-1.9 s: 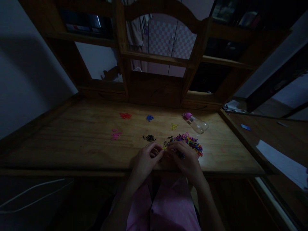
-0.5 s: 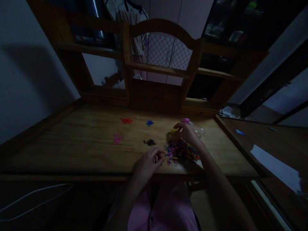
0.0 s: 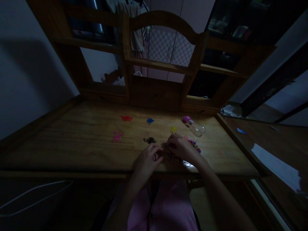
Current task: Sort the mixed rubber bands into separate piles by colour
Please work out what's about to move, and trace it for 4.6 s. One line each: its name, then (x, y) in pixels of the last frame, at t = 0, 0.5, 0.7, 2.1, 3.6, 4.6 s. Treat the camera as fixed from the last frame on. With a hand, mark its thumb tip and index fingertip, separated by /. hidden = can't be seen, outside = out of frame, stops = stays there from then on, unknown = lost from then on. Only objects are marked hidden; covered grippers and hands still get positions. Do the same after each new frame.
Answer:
right hand: (169, 148)/(166, 148) (169, 146)/(167, 146) (173, 143)/(171, 143) (148, 213)/(145, 203) (181, 147)/(176, 143) (180, 146)/(177, 145)

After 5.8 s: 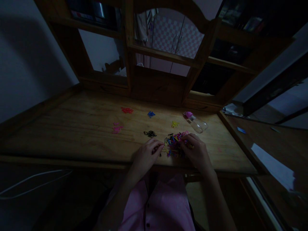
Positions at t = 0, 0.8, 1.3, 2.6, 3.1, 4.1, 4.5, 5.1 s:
pink rubber bands: (180, 142) (175, 145) (176, 143) (116, 125) hidden hidden hidden hidden
left hand: (163, 146)/(165, 147) (163, 146)/(165, 147) (163, 146)/(165, 147) (159, 148)/(164, 144) (159, 146)/(164, 144) (149, 142)/(147, 144) (150, 143)/(149, 146) (151, 144)/(151, 147)
right hand: (182, 141)/(180, 141) (178, 145)/(176, 145) (180, 143)/(179, 143) (121, 124)/(116, 125) (163, 109)/(161, 113) (156, 139)/(151, 134) (199, 137)/(196, 134) (201, 149)/(196, 145)

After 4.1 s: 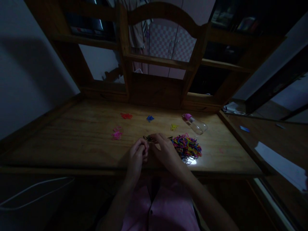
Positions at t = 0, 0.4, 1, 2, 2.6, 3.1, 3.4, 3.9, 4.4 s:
right hand: (155, 143)/(150, 138) (197, 139)/(195, 136) (201, 151)/(196, 148) (198, 149)/(194, 146) (205, 147)/(205, 146) (201, 150)/(199, 150) (204, 148)/(202, 146) (203, 146)/(202, 145) (190, 128)/(189, 126)

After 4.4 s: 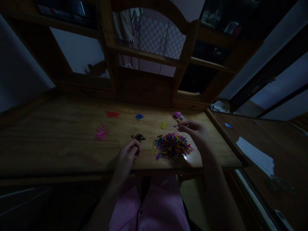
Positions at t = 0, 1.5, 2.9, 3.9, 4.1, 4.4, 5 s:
blue rubber bands: hidden hidden hidden (164, 141) (157, 125) (140, 117) hidden
right hand: (179, 126)/(178, 124) (163, 142)/(156, 142) (166, 142)/(164, 141) (166, 142)/(165, 139) (157, 127)/(158, 124) (144, 117)/(143, 115) (166, 124)/(164, 125)

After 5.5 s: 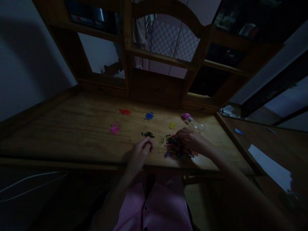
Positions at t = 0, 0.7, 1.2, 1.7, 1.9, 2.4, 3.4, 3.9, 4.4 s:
right hand: (181, 139)/(173, 139) (185, 140)/(182, 140) (191, 140)/(186, 139) (189, 140)/(185, 140) (189, 139)/(183, 139) (186, 142)/(183, 140) (188, 143)/(184, 142) (186, 139)/(185, 138) (159, 120)/(161, 121)

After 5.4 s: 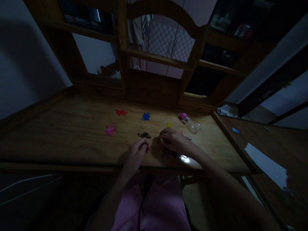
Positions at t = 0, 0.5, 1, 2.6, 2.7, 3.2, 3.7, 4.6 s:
right hand: (163, 143)/(158, 141) (175, 127)/(173, 128) (175, 130)/(173, 129) (160, 145)/(155, 146) (163, 150)/(156, 151) (171, 146)/(167, 148) unknown

